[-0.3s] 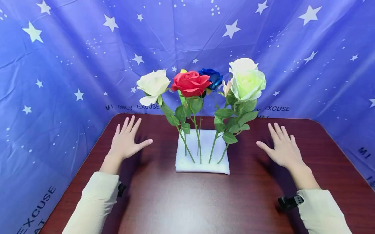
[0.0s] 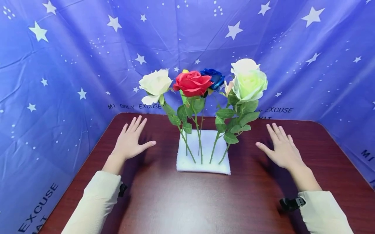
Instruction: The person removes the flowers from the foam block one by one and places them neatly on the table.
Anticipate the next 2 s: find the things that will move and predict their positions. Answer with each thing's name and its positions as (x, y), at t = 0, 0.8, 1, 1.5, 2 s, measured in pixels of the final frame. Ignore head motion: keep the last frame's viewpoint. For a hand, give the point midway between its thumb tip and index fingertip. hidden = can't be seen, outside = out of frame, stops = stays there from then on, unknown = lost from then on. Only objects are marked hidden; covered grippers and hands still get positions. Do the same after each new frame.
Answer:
left hand: (152, 131) (176, 146) (181, 150) (188, 156) (192, 156)
right hand: (266, 134) (236, 149) (231, 151) (223, 157) (224, 158)

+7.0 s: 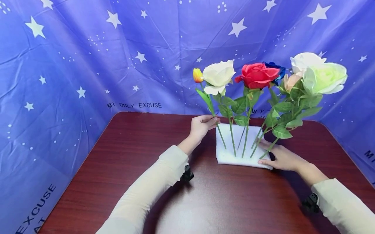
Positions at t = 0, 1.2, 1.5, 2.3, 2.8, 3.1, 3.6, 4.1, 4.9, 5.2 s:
yellow-orange tulip: (210, 107) (207, 108) (207, 108) (212, 107) (210, 107) (203, 105) (193, 107) (176, 112) (140, 122) (134, 126)
left hand: (220, 118) (216, 116) (215, 115) (221, 118) (218, 116) (212, 113) (200, 116) (179, 121) (140, 130) (133, 133)

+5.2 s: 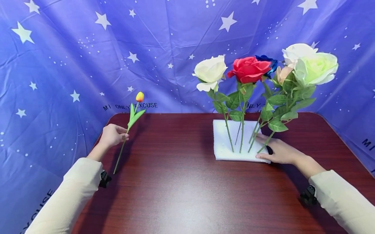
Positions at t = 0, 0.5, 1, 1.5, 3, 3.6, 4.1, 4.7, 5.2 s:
yellow-orange tulip: (129, 127) (130, 133) (130, 136) stops
left hand: (129, 134) (130, 138) (131, 140) (131, 140) (173, 123) (205, 127) (227, 130) (233, 130) (232, 131)

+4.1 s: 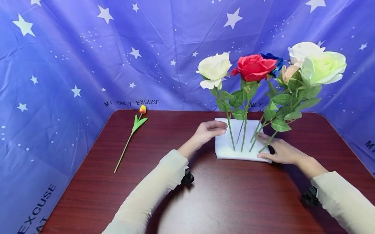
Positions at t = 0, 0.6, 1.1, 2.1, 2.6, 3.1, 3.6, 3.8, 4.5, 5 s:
cream white rose: (223, 96) (222, 96) (219, 99) (221, 99) (218, 99) (219, 99) (215, 99) (215, 99) (213, 100) (212, 100)

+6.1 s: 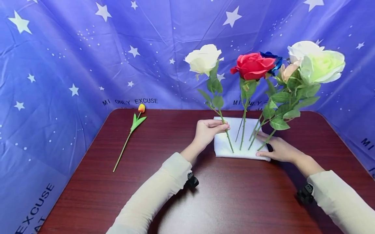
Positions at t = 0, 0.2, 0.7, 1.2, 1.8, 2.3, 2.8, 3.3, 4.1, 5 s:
cream white rose: (214, 96) (210, 97) (201, 102) (194, 108) (185, 116) (174, 127) (161, 133) (149, 133) (144, 132) (138, 135)
left hand: (230, 125) (226, 125) (210, 126) (201, 131) (188, 138) (174, 146) (162, 149) (149, 148) (145, 146) (139, 147)

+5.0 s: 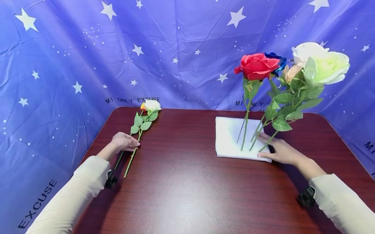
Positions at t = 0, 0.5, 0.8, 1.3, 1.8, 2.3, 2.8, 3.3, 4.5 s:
red rose: (251, 94) (251, 94) (251, 94) (251, 94) (251, 94) (251, 94) (251, 94) (252, 94) (234, 97)
left hand: (141, 145) (140, 139) (151, 132) (186, 124) (217, 119) (239, 120) (252, 122) (255, 124) (246, 124)

